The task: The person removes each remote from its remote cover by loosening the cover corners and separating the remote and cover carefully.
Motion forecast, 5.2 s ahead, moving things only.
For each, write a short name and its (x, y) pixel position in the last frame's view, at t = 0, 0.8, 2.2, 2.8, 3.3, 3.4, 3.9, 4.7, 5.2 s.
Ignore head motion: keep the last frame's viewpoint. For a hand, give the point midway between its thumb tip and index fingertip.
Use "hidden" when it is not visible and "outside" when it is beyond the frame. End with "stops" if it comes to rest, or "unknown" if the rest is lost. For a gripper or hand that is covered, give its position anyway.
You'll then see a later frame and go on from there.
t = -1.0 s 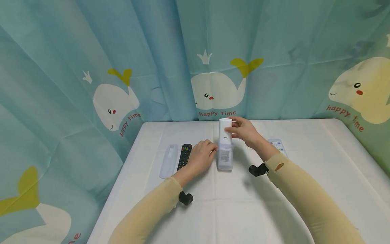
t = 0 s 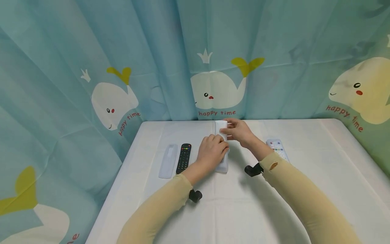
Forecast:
long translucent silicone remote cover: (223, 160) (224, 156) (223, 154) (224, 152) (224, 155) stops
left hand: (228, 147) (213, 150) (214, 152) (218, 157) (218, 159) (217, 159) (219, 145) (227, 149) (218, 149)
right hand: (222, 125) (227, 121) (228, 119) (229, 117) (228, 119) (227, 119) (225, 119) (221, 122) (226, 120)

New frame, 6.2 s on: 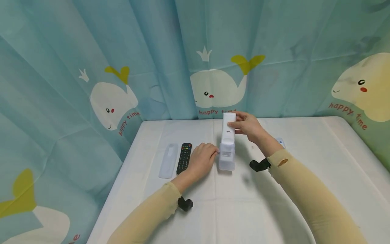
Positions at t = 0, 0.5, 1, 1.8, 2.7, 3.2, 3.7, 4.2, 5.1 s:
left hand: (218, 152) (217, 150) (228, 151) (220, 152) (218, 156) (219, 158) (220, 157) stops

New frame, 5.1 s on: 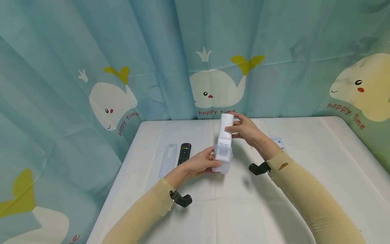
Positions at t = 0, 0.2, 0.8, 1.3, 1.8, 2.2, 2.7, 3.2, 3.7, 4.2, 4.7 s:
long translucent silicone remote cover: (222, 159) (222, 161) (221, 163) (222, 163) (222, 160) (221, 163) (221, 164) (220, 166) stops

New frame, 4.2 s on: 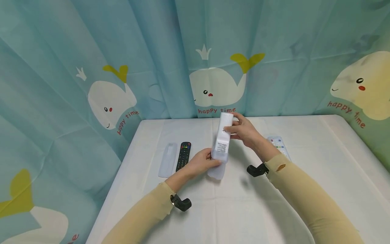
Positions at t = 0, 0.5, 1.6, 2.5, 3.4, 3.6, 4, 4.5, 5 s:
right hand: (227, 120) (224, 121) (223, 122) (223, 124) (220, 127) (222, 125) (226, 120) (226, 119) (229, 116)

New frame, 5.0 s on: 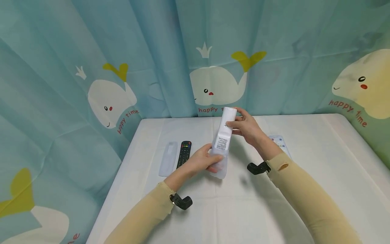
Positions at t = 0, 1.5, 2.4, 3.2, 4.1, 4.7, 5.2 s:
white remote control: (225, 131) (224, 133) (227, 131) (237, 117) (229, 131) (225, 145) (226, 152)
long translucent silicone remote cover: (219, 163) (222, 168) (221, 171) (218, 175) (206, 155) stops
left hand: (221, 153) (221, 159) (223, 156) (219, 161) (204, 144) stops
right hand: (229, 115) (227, 120) (229, 119) (242, 108) (231, 133) (229, 146) (232, 153)

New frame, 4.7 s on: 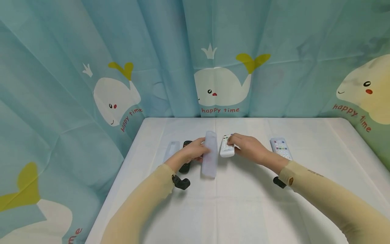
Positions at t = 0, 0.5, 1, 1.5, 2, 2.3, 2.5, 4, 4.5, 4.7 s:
white remote control: (227, 146) (228, 153) stops
left hand: (208, 144) (206, 147) (205, 150) (205, 139) (208, 139) (219, 143) (231, 152) (280, 162) (281, 163) (285, 165)
right hand: (231, 147) (234, 154) (233, 157) (235, 158) (242, 153) (255, 148) (263, 144) (295, 152) (292, 157) (291, 159)

